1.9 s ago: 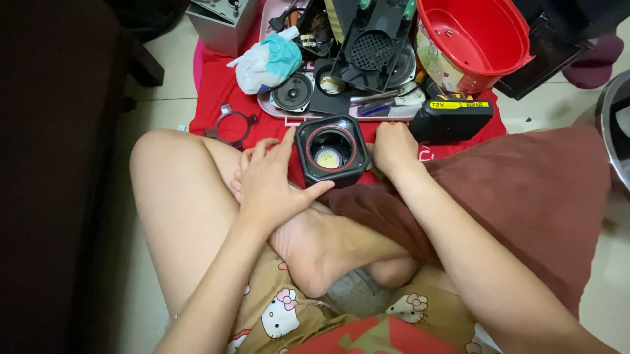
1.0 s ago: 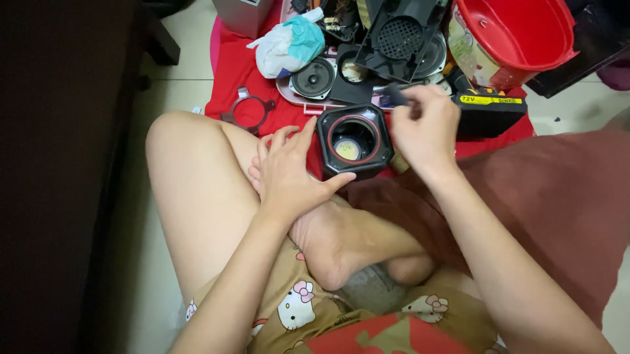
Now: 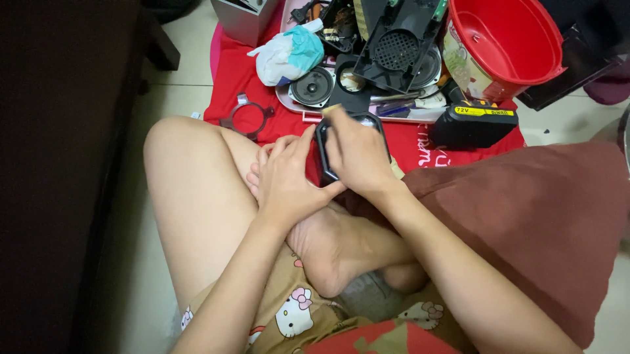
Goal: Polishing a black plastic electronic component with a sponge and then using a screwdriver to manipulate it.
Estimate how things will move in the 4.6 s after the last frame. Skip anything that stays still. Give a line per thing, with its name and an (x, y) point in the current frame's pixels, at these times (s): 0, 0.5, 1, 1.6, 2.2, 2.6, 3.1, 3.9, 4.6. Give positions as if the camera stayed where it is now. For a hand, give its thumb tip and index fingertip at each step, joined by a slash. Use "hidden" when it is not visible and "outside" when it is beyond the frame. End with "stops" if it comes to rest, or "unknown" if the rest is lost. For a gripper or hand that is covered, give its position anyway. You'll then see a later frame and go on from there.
small yellow and dark gray sanding sponge: (333, 112) (351, 108) (356, 107) (348, 113) (331, 109) (325, 168) (333, 162) (318, 170) (332, 123)
left hand: (346, 186)/(314, 125) (347, 186)/(314, 126) (348, 186)/(314, 125) (344, 185)/(315, 133) (346, 184)/(316, 132) (339, 186)/(317, 134) (337, 188)/(315, 132) (329, 181)/(312, 130) (342, 182)/(307, 130)
right hand: (334, 133)/(327, 122) (346, 126)/(344, 110) (351, 126)/(346, 111) (344, 132)/(339, 117) (336, 129)/(326, 119) (342, 180)/(335, 177) (348, 183)/(337, 171) (324, 184)/(324, 186) (315, 130)/(323, 121)

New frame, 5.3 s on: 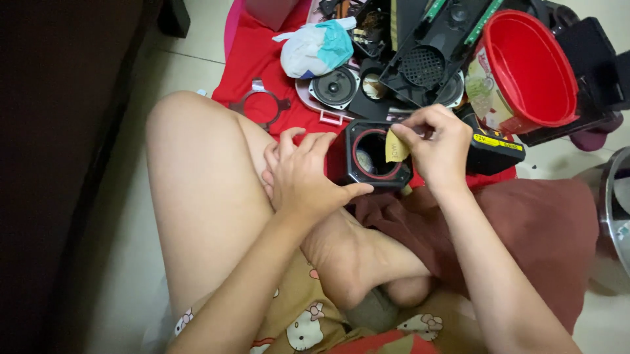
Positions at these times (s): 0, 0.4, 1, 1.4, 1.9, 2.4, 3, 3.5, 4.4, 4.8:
black square plastic housing with red ring: (374, 156) (381, 158) (381, 158) (381, 158) (383, 162) (383, 163) (396, 164) (388, 161) (377, 159) (378, 157)
small yellow and dark gray sanding sponge: (397, 146) (395, 194) (353, 184) (429, 170) (337, 154) (403, 162) (345, 164) (426, 143) (363, 162) (372, 161)
left hand: (373, 189)/(335, 136) (367, 189)/(330, 133) (345, 190)/(334, 142) (356, 194)/(336, 143) (359, 197)/(331, 138) (356, 192)/(335, 144) (346, 187)/(332, 145) (389, 214)/(383, 114) (365, 199)/(345, 125) (376, 194)/(369, 128)
right hand: (393, 129)/(404, 127) (393, 174)/(401, 178) (350, 162)/(351, 167) (435, 147)/(438, 148) (328, 136)/(334, 124) (407, 138)/(409, 135) (345, 138)/(343, 128) (434, 126)/(435, 122) (368, 136)/(367, 131) (376, 131)/(376, 127)

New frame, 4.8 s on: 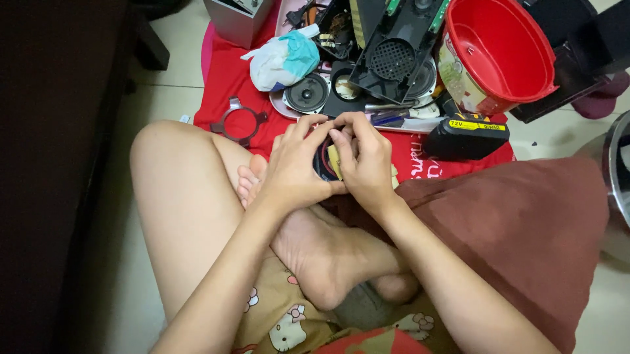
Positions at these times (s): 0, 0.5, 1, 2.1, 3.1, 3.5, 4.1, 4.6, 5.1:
small yellow and dark gray sanding sponge: (335, 160) (338, 163) (313, 147) (327, 169) (354, 141) (332, 140) (344, 184) (368, 180) (367, 149)
left hand: (348, 191)/(334, 127) (338, 167)/(335, 156) (315, 148)/(303, 149) (329, 154)/(304, 177) (364, 128)/(342, 132) (343, 134)/(320, 137) (351, 176)/(326, 194) (374, 168)/(350, 182) (373, 140)/(349, 155)
right hand: (334, 129)/(333, 126) (344, 131)/(339, 125) (327, 149)/(330, 153) (343, 132)/(346, 138) (377, 125)/(369, 129) (374, 127)/(367, 128) (372, 127)/(362, 130) (383, 117)/(361, 123) (394, 117)/(362, 124)

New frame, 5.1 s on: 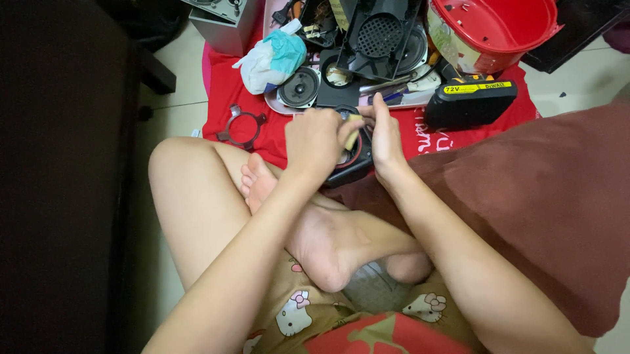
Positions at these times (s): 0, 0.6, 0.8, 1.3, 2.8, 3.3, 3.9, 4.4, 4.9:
small yellow and dark gray sanding sponge: (353, 132) (314, 128) (303, 136) (366, 180) (334, 106) (288, 131) (273, 125) (267, 125) (262, 121)
left hand: (357, 122)/(337, 141) (319, 110)/(298, 132) (309, 125)/(290, 149) (368, 175)/(349, 187) (330, 91)/(318, 112) (284, 122)/(278, 142) (276, 135)/(275, 141) (273, 137)/(273, 142) (277, 133)/(270, 141)
right hand: (378, 95)/(351, 107) (379, 97)/(349, 109) (377, 98)/(349, 111) (378, 98)/(350, 110) (395, 98)/(358, 117) (380, 103)/(355, 116) (380, 103)/(355, 118) (379, 104)/(355, 117) (374, 104)/(354, 117)

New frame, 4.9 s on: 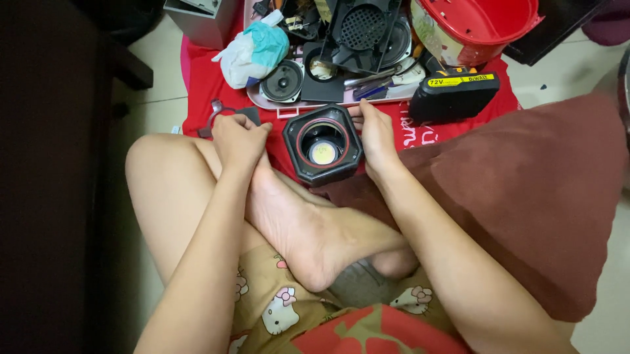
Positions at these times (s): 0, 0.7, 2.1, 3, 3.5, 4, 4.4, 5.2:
small yellow and dark gray sanding sponge: (249, 117) (231, 109) (262, 129) stops
small twisted beige rag: hidden hidden (374, 148) (373, 135) (366, 142) (374, 146) stops
brown cloth: (512, 192) (512, 192) (512, 192) (512, 192) (512, 192) (497, 191) (494, 209) (490, 221)
left hand: (265, 130)/(257, 138) (253, 110)/(245, 126) (259, 146)/(250, 140) (259, 145)/(249, 139) (257, 141)/(249, 136) (256, 138)/(252, 137) (247, 135)/(248, 137) (250, 132)/(247, 139)
right hand: (363, 99)/(343, 113) (360, 102)/(348, 110) (376, 158)/(383, 155) (371, 143)/(383, 136) (359, 182)/(362, 157) (391, 230)/(427, 163) (457, 289)/(481, 183) (470, 270)/(469, 189)

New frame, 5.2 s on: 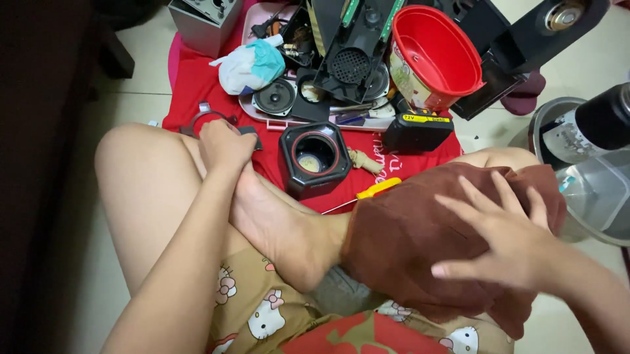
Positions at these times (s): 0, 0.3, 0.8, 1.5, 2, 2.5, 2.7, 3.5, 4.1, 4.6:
yellow and red handled screwdriver: (364, 195) (364, 195) (364, 195) (370, 188) (365, 188) (362, 193) (356, 196) (378, 134) (451, 133) (431, 116)
left hand: (244, 137)/(239, 143) (243, 129)/(239, 130) (240, 124)/(240, 124) (239, 124)/(239, 121) (240, 121)/(241, 122) (235, 117)/(241, 123) (238, 116)/(244, 124) (234, 118)/(240, 130) (251, 122)/(246, 120) (254, 121)/(248, 122)
right hand: (443, 274)/(441, 204) (378, 182)/(367, 163) (370, 200)/(365, 184) (371, 193)/(369, 187) (362, 193)/(358, 188) (364, 192)/(358, 182) (366, 203)/(355, 191) (380, 138)/(366, 135) (459, 131)/(471, 116) (424, 102)/(439, 89)

